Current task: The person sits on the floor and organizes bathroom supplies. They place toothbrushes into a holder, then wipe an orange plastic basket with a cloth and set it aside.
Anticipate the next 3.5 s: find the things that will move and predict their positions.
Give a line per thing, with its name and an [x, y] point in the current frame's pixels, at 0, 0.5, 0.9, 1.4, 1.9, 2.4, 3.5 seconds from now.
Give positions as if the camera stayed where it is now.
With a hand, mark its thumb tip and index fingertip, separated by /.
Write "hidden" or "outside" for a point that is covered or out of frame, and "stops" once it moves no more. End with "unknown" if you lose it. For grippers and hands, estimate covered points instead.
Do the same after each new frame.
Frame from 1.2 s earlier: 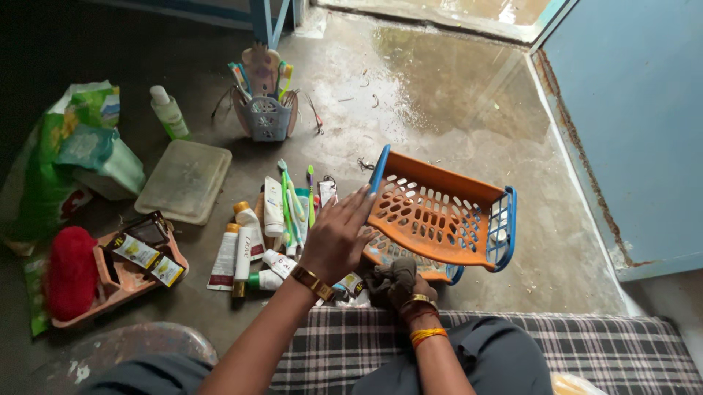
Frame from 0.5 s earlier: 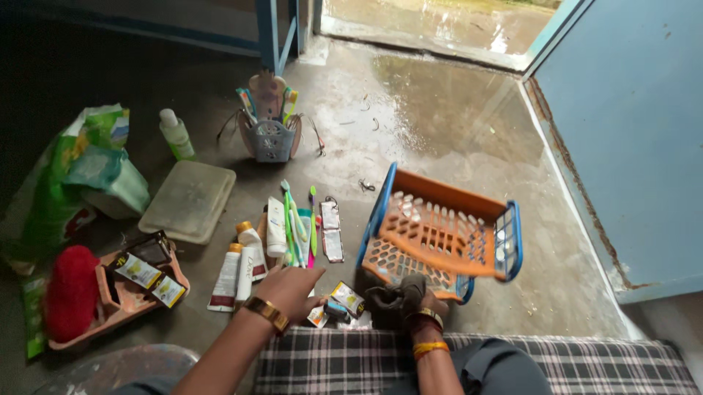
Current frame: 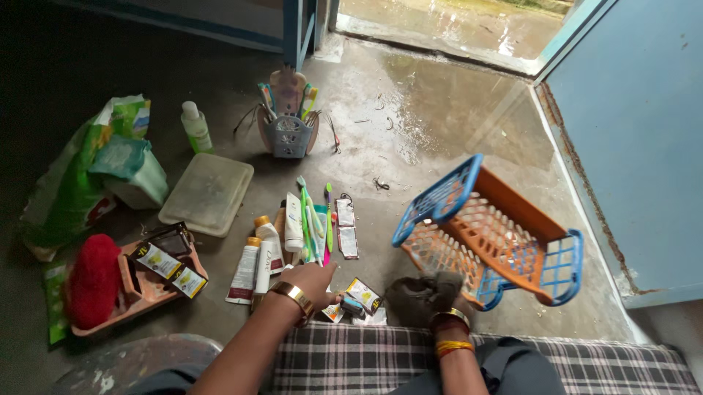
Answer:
orange plastic basket with blue sides: [485, 239] [458, 235] [456, 235] [456, 235] [454, 239] [450, 235] [463, 240]
dark grey cloth: [422, 296] [408, 292] [379, 296] [400, 297] [527, 264] [510, 270] [464, 318]
left hand: [339, 300]/[334, 266] [342, 303]/[338, 267] [359, 309]/[369, 270] [362, 285]/[371, 270] [358, 295]/[353, 268] [356, 301]/[349, 278] [343, 290]/[339, 289]
right hand: [446, 280]/[442, 291] [408, 289]/[412, 285] [385, 292]/[381, 287] [409, 305]/[410, 289] [529, 242]/[527, 246] [523, 248]/[519, 254] [447, 309]/[470, 301]

